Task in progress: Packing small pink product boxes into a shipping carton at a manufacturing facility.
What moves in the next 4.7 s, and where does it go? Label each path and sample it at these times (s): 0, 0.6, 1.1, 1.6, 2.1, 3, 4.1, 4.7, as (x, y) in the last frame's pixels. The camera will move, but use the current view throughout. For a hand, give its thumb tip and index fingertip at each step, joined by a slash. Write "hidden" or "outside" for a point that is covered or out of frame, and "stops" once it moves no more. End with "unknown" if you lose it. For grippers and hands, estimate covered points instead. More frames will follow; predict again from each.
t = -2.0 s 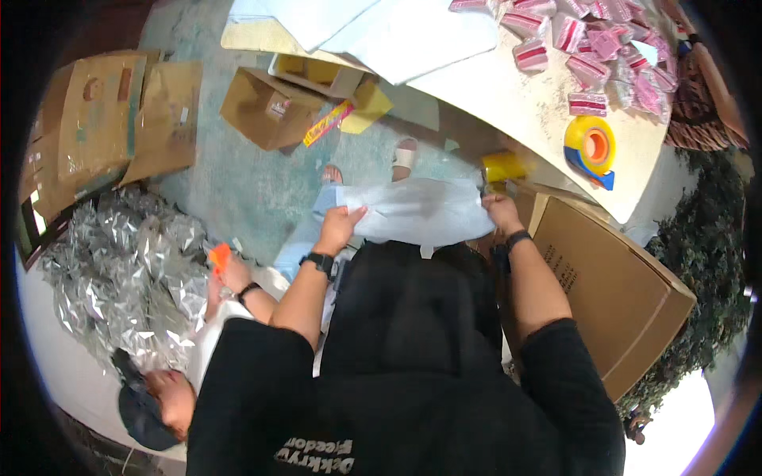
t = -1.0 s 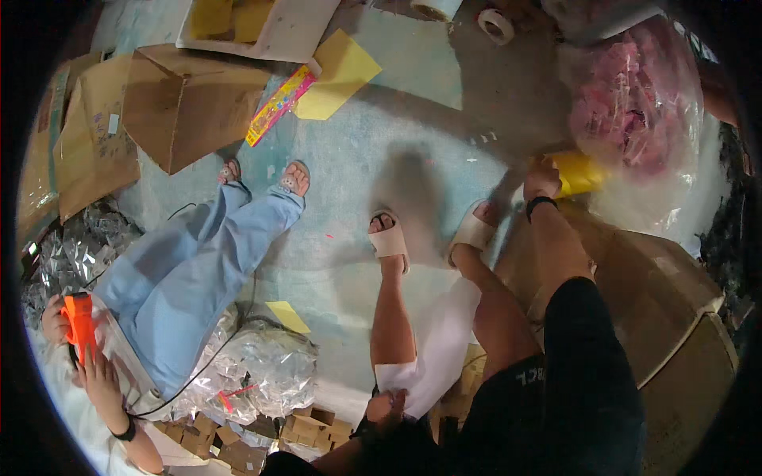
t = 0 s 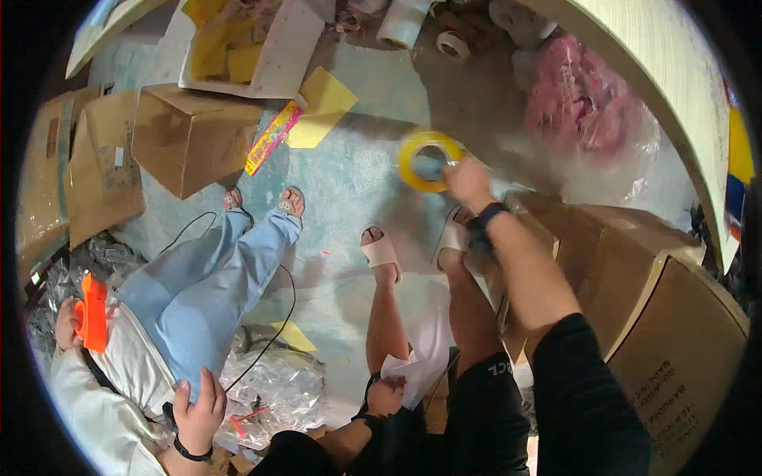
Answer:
white paper sheet: (423, 351) (421, 348) (410, 370) (427, 361) (396, 339) (366, 329) outside outside
yellow tape roll: (430, 161) (363, 165) outside stops
left hand: (401, 380)/(399, 381) (405, 381)/(402, 378) (364, 185)/(376, 183) (389, 330)/(387, 325) (363, 366)/(356, 368) (300, 347)/(300, 346) outside outside
right hand: (438, 170)/(449, 168) (388, 170)/(387, 171) (381, 226)/(380, 223) (407, 260)/(412, 250) (497, 250)/(507, 255) (527, 300)/(535, 304) (532, 438)/(530, 425) unknown

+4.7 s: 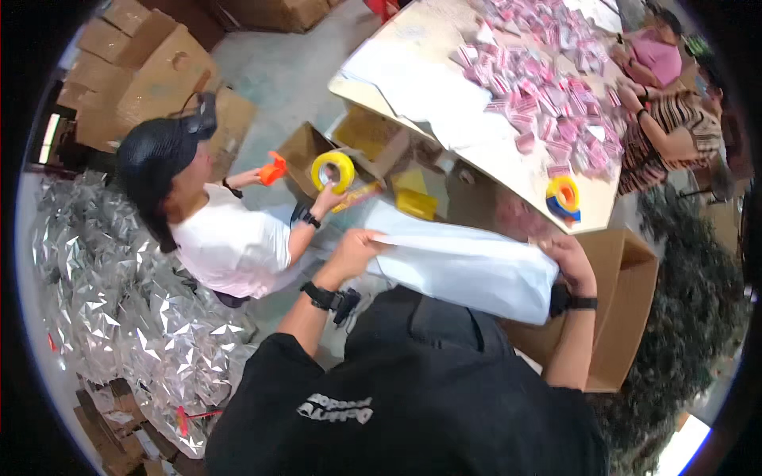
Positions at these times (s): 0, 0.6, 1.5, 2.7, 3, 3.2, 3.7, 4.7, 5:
white paper sheet: (458, 264) (435, 237) (415, 233) (614, 294) (605, 297) (601, 296) (597, 292) (559, 292) (555, 281)
left hand: (386, 247)/(395, 242) (370, 222)/(375, 229) (350, 262)/(353, 266) (639, 203)/(638, 202) (635, 236)/(635, 231) (625, 236)/(624, 231) (614, 241)/(616, 241) (540, 291)/(556, 314) (526, 287)/(541, 314)
right hand: (542, 245)/(545, 254) (511, 209)/(494, 213) (469, 181)/(460, 184) (613, 383)/(612, 388) (592, 365)/(595, 387) (582, 350)/(595, 382) (586, 315)/(593, 340) (571, 316)/(564, 330) (570, 313)/(567, 326)

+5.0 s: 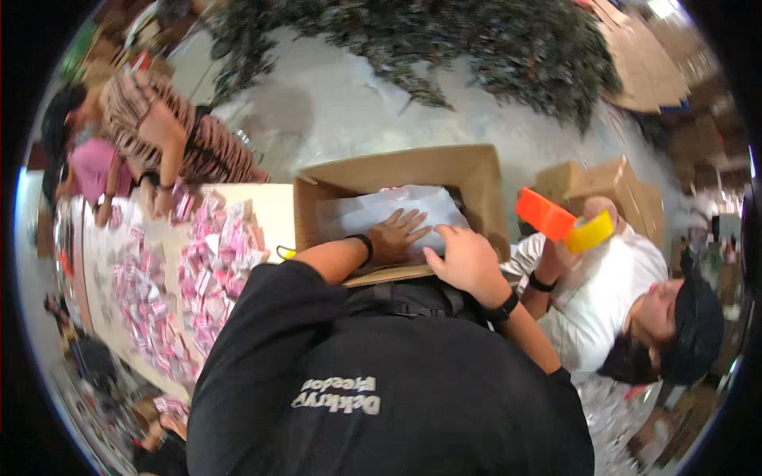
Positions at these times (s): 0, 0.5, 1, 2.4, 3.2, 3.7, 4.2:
white paper sheet: (387, 217) (439, 203) stops
bundle of pink cake-slice packages: hidden (206, 346) (230, 345) (172, 352) (340, 291) (314, 312) (171, 354)
left hand: (410, 255)/(429, 224) (304, 209)/(305, 191) (263, 326)/(237, 332) (140, 368)/(138, 357) (265, 210)/(280, 180) (298, 233)/(314, 207) (271, 294)/(265, 273)
right hand: (430, 250)/(442, 235) (460, 237)/(466, 229) (463, 218)/(467, 214) (457, 219)/(461, 213) (441, 222)/(450, 213) (382, 243)/(384, 227) (265, 277)/(276, 278)

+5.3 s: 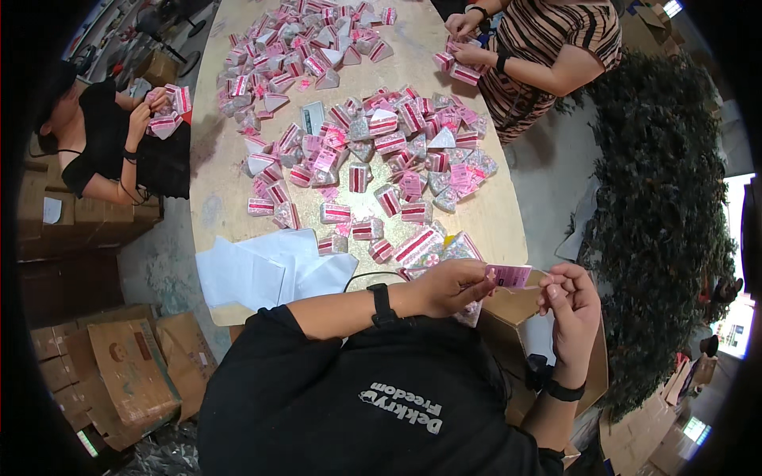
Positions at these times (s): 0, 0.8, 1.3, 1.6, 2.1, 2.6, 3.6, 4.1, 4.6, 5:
bundle of pink cake-slice packages: (446, 262) (504, 250) (513, 234) (509, 232) (490, 212) (492, 242) (401, 112) (348, 125) (222, 203) (209, 200)
single pink cake-slice package: hidden (355, 173) (357, 171) (411, 153) (531, 226) (542, 190) (409, 23) (259, 39) (163, 157) (173, 214)
left hand: (493, 286)/(486, 293) (364, 176)/(348, 170) (349, 173)/(350, 178) (386, 155)/(405, 144) (512, 234)/(535, 213) (510, 204)/(532, 181) (373, 30)/(374, 26) (227, 47)/(251, 43) (162, 156)/(167, 159) (174, 216)/(184, 211)
right hand: (553, 284)/(553, 269) (569, 277)/(574, 252) (576, 247)/(579, 227) (573, 236)/(574, 217) (553, 232)/(554, 215) (559, 237)/(559, 221) (500, 313)/(517, 293) (508, 311)/(521, 294) (520, 301)/(529, 282) (537, 296)/(543, 286)

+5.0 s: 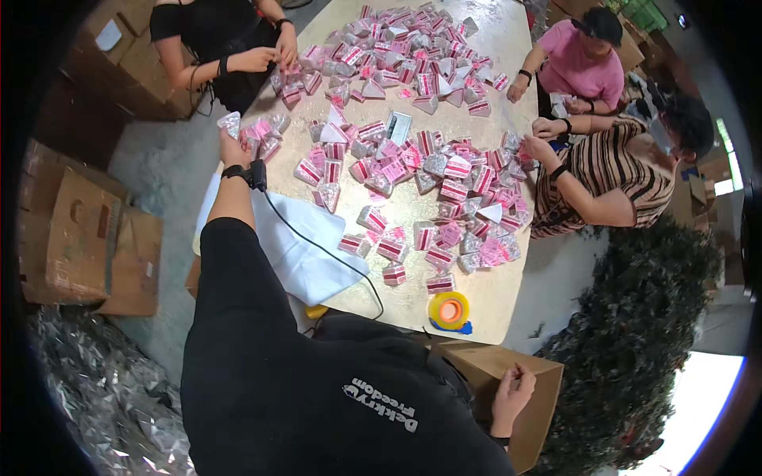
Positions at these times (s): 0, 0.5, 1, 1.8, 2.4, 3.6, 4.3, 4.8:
single pink cake-slice package: (230, 124) (237, 186) (246, 182) (259, 180) stops
bundle of pink cake-slice packages: (391, 164) (391, 164) (391, 164) (421, 163) (408, 173) (481, 439) (474, 427) (474, 427)
left hand: (226, 126)/(237, 129) (231, 184)/(244, 188) (252, 177)/(260, 185) (412, 168)/(414, 146) (418, 142)/(412, 137) (479, 444)/(485, 448) (504, 255)/(495, 232) (494, 232)/(493, 227)
right hand: (511, 372)/(518, 367) (517, 371)/(524, 365) (513, 375)/(518, 370) (501, 374)/(507, 369) (494, 366)/(501, 361) (480, 465)/(492, 467) (483, 473)/(489, 467) (486, 475)/(488, 470)

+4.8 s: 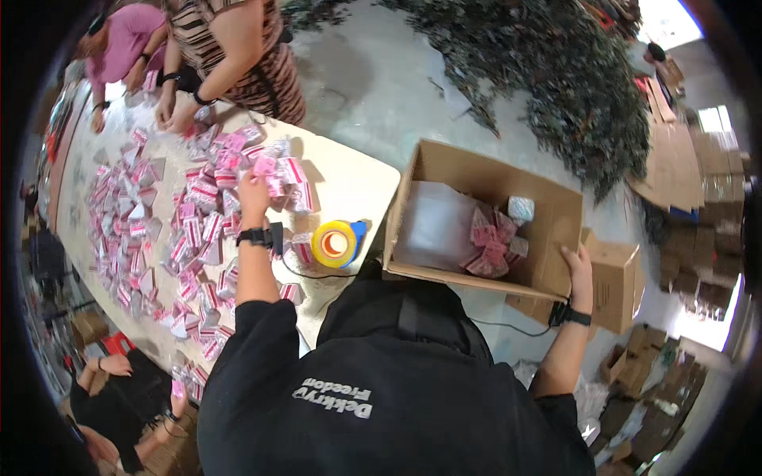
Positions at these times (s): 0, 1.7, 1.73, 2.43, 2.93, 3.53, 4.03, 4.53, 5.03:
bundle of pink cake-slice packages: (280, 178) (431, 223) stops
bundle of pink cake-slice packages: hidden (243, 225) (244, 233) (256, 238) (210, 231) (480, 211) (497, 236) stops
bundle of pink cake-slice packages: hidden hidden hidden hidden hidden (279, 225) (279, 225) (257, 203) (269, 221)
left hand: (263, 173)/(260, 170) (283, 209)/(259, 205) (279, 220)/(252, 220) (253, 235)/(232, 225) (204, 227)/(197, 220) (485, 212)/(484, 195) (389, 225)/(387, 215) (253, 215)/(226, 204) (258, 223)/(246, 218)
right hand: (566, 249)/(563, 237) (566, 240)/(561, 222) (565, 239)/(561, 221) (573, 243)/(568, 231) (567, 240)/(562, 224) (561, 239)/(554, 222) (562, 245)/(556, 231) (571, 241)/(565, 228) (563, 244)/(559, 230)

